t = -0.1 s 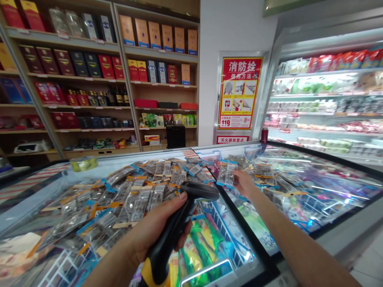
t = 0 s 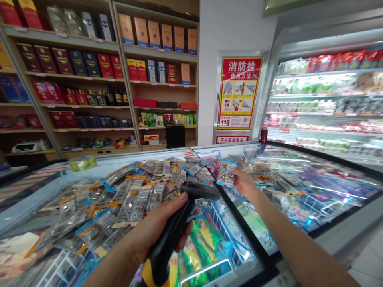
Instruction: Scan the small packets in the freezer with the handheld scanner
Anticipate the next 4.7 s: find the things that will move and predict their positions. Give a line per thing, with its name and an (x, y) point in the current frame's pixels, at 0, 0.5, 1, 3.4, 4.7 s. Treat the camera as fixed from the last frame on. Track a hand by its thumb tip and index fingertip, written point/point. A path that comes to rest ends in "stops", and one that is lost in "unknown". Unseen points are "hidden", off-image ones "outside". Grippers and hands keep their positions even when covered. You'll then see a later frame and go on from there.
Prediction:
black and yellow handheld barcode scanner: (175, 227) (177, 227) (179, 228) (181, 222) (186, 225)
left hand: (186, 192)/(196, 213) (186, 192)/(200, 211) (190, 193)/(199, 211) (188, 187)/(201, 208) (197, 194)/(202, 216)

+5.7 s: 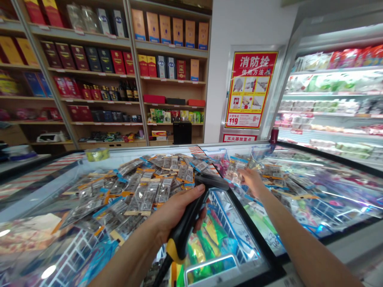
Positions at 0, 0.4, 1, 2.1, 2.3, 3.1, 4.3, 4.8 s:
black and yellow handheld barcode scanner: (191, 213) (175, 203) (169, 200) (175, 206) (178, 209) (185, 214) (198, 196) (202, 198)
clear packet with orange ends: hidden hidden (212, 174) (232, 167) (235, 168) hidden hidden hidden
small blue-edged snack packet: hidden hidden hidden hidden hidden (217, 180) (231, 170) (232, 169)
left hand: (203, 185)/(205, 204) (187, 178)/(192, 194) (180, 175)/(184, 192) (185, 179)/(191, 197) (190, 181)/(196, 198) (198, 187)/(201, 206) (206, 172)/(213, 192) (209, 173)/(215, 192)

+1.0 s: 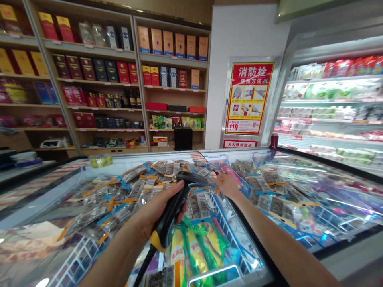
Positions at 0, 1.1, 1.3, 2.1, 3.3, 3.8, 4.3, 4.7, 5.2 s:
black and yellow handheld barcode scanner: (173, 207) (179, 213) (182, 215) (189, 221) (202, 203) (205, 205) (183, 203) (173, 199) (175, 206)
clear packet with orange ends: (214, 180) (233, 173) (237, 175) hidden hidden hidden hidden hidden hidden
small blue-edged snack packet: hidden hidden hidden (219, 187) (233, 176) (234, 176) (252, 177) (259, 175) hidden
left hand: (184, 182)/(188, 199) (189, 186)/(195, 204) (193, 188)/(200, 205) (201, 194)/(205, 214) (209, 180)/(215, 199) (212, 180)/(218, 199) (192, 178)/(200, 196) (181, 177)/(187, 194) (187, 182)/(189, 199)
right hand: (215, 178)/(215, 181) (234, 175)/(231, 172) (238, 175)/(236, 174) (224, 186)/(225, 183) (236, 176)/(234, 177) (237, 176)/(235, 177) (254, 172)/(252, 176) (257, 173)/(258, 170) (210, 181)/(215, 181)

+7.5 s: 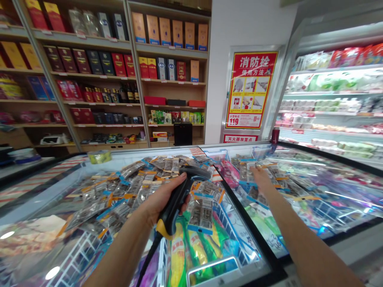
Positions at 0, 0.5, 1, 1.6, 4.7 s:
black and yellow handheld barcode scanner: (177, 198) (171, 198) (172, 199) (175, 200) (186, 207)
blue-edged packet of dark snacks: (242, 174) (257, 175) (256, 174) hidden hidden
orange-edged packet of dark snacks: (211, 191) (211, 191) (211, 191) (208, 190) (239, 173)
left hand: (185, 176)/(190, 193) (180, 175)/(184, 190) (181, 175)/(186, 193) (187, 176)/(188, 194) (198, 184)/(200, 202)

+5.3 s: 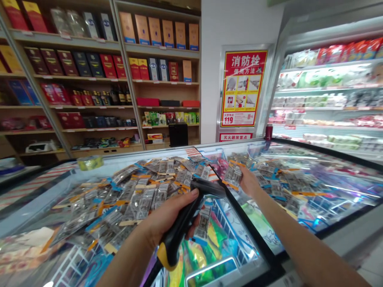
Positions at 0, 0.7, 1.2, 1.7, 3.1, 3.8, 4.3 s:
black and yellow handheld barcode scanner: (185, 219) (187, 217) (192, 222) (190, 219) (154, 205) (157, 205) (183, 221)
clear packet with blue ends: (202, 224) (202, 224) (202, 224) (202, 224) (202, 224) (218, 195) (231, 175)
left hand: (198, 190)/(202, 209) (200, 189)/(204, 209) (205, 193)/(206, 216) (202, 189)/(207, 212) (171, 179)/(170, 198) (174, 181)/(173, 199) (200, 195)/(200, 214)

